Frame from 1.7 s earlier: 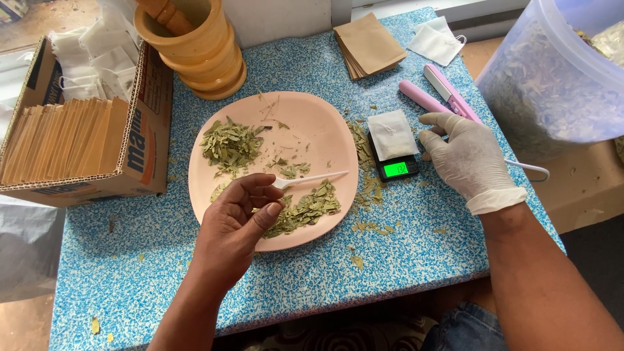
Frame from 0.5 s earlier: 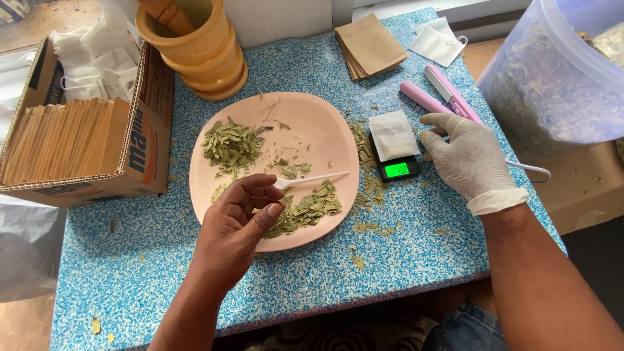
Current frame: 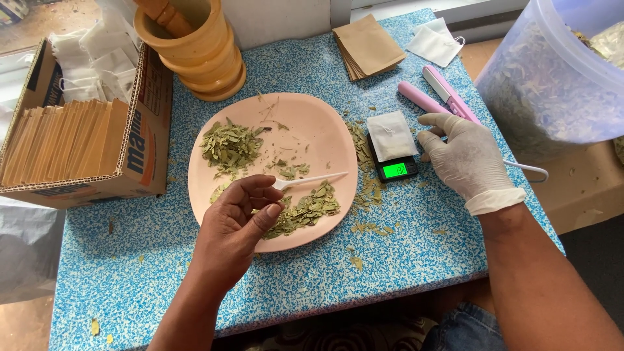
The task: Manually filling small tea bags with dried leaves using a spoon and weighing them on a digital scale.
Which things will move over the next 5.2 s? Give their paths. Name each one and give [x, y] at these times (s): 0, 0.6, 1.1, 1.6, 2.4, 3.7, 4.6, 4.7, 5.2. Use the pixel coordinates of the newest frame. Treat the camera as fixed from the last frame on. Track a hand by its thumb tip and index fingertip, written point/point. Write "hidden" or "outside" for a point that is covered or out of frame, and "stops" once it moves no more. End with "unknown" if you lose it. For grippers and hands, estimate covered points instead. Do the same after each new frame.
white tea bag with dried leaves: [391, 136] [391, 136] [393, 136] [397, 138] [224, 189] [244, 180] [254, 183] [254, 182] [259, 182]
white plastic spoon: [304, 180] [304, 180] [304, 180] [304, 180] hidden [270, 135] [289, 162] [290, 161] [281, 170]
left hand: [278, 208]/[276, 182] [275, 205]/[274, 180] [272, 202]/[272, 178] [258, 197]/[256, 170] [217, 202]/[217, 186] [223, 189]/[222, 187] [236, 214]/[230, 170] [237, 213]/[231, 172] [232, 206]/[222, 166]
right hand: [420, 137]/[417, 123] [423, 121]/[418, 110] [404, 111]/[403, 96] [403, 109]/[401, 91] [230, 171]/[228, 140] [283, 146]/[265, 121] [301, 180]/[290, 154] [312, 171]/[287, 150] [294, 181]/[283, 169]

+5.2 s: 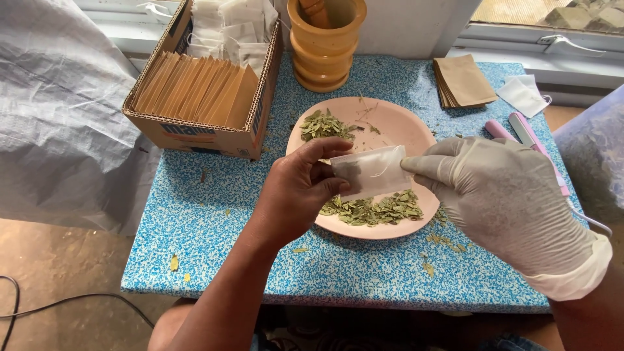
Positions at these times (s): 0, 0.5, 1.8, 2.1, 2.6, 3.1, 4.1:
white tea bag with dried leaves: [370, 173] [369, 169] [360, 163] [363, 165] [361, 168] [357, 172] [350, 169]
white plastic spoon: [405, 166] [404, 164] [426, 163] [426, 164] [420, 166] stops
left hand: [347, 186]/[351, 148] [347, 179]/[350, 157] [339, 169]/[341, 151] [345, 173]/[345, 152] [354, 181]/[353, 152] [355, 181]/[355, 154] [347, 172]/[347, 148]
right hand: [418, 178]/[407, 165] [420, 180]/[403, 164] [435, 167]/[418, 155] [435, 171]/[421, 156] [437, 177]/[418, 155] [425, 178]/[415, 162] [426, 178]/[416, 168]

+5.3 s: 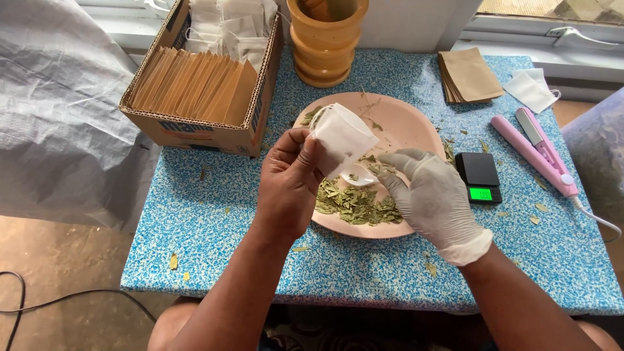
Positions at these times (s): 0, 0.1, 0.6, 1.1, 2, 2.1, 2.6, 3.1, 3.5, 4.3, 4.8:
white tea bag with dried leaves: [341, 139] [347, 142] [374, 156] [374, 170] [363, 173] [366, 170] [386, 168] [371, 177] [379, 173] [365, 185] [373, 180]
left hand: [309, 139]/[316, 138] [313, 141]/[322, 140] [363, 168]/[359, 150] [367, 173]/[362, 167] [361, 168]/[359, 166] [365, 169]/[363, 165] [358, 162]/[355, 160] [371, 180]/[361, 175] [381, 190]/[382, 193] [364, 177]/[360, 154] [372, 184]/[364, 146]
right hand: [381, 173]/[379, 161] [371, 170]/[372, 149] [389, 156]/[388, 141] [388, 164]/[390, 147] [396, 174]/[399, 134] [387, 179]/[393, 140] [398, 163]/[400, 151] [378, 179]/[376, 165] [387, 178]/[382, 162] [383, 194]/[379, 174] [386, 200]/[388, 180]

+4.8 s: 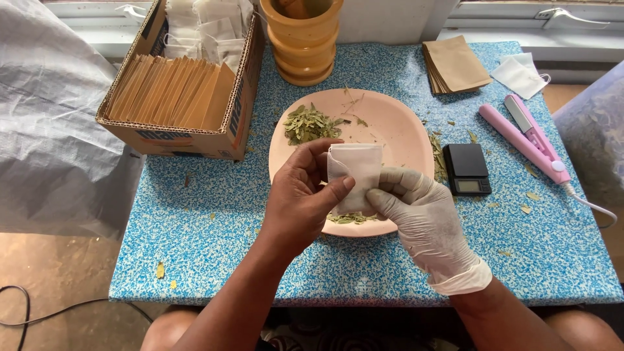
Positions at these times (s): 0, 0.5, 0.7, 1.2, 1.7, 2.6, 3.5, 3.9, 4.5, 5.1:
white tea bag with dried leaves: [354, 178] [488, 136] [520, 127] [394, 177] [364, 165] [379, 174] [462, 141] [502, 128] [489, 139] [481, 143]
left hand: [351, 183]/[342, 145] [354, 179]/[353, 154] [364, 186]/[363, 166] [396, 204]/[385, 177] [366, 194]/[356, 167] [381, 203]/[371, 175] [382, 199]/[377, 171] [370, 192]/[365, 165] stops
right hand: [369, 198]/[370, 177] [501, 163]/[505, 140] [530, 155]/[537, 134] [414, 200]/[413, 177] [517, 176]/[496, 171] [476, 182]/[468, 167] [474, 163]/[487, 128] [514, 145]/[526, 118] [499, 156]/[500, 123] [492, 162]/[495, 129]

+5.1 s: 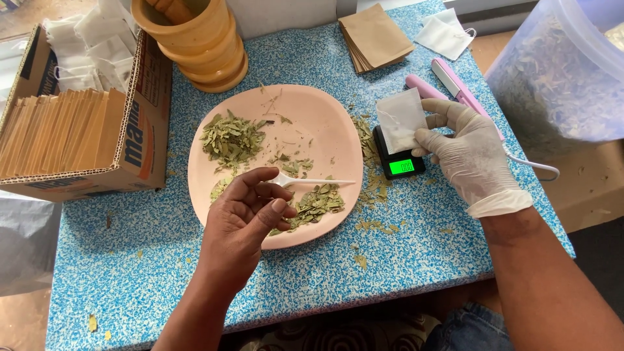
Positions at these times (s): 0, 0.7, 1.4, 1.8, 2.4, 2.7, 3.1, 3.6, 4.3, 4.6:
white tea bag with dried leaves: [402, 121] [400, 129] stops
right hand: [415, 140]/[412, 104] [411, 139]/[411, 111] [440, 115]/[441, 100] [442, 112]/[443, 98] [441, 112]/[442, 98] [441, 113]/[442, 99] [439, 115]/[440, 100] [439, 114]/[439, 100] [432, 119]/[431, 106] [420, 132]/[423, 117]

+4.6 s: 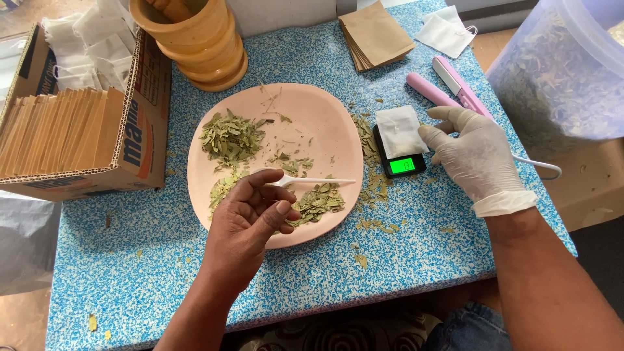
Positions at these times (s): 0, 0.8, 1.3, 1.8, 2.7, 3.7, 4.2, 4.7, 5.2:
white tea bag with dried leaves: [401, 132] [394, 123] [303, 193] [287, 182] stops
left hand: [285, 204]/[284, 177] [290, 203]/[288, 177] [314, 215]/[309, 194] [296, 208]/[291, 184] [296, 209]/[291, 185] [294, 209]/[289, 186] [294, 209]/[290, 186] [297, 211]/[292, 188] [297, 212]/[293, 192]
right hand: [421, 129]/[424, 114] [412, 131]/[410, 116] [326, 200]/[320, 188] [412, 140]/[395, 122] [421, 141]/[391, 122] [432, 144]/[422, 130] [432, 143]/[423, 133] [433, 151]/[421, 142] [434, 153]/[421, 142]

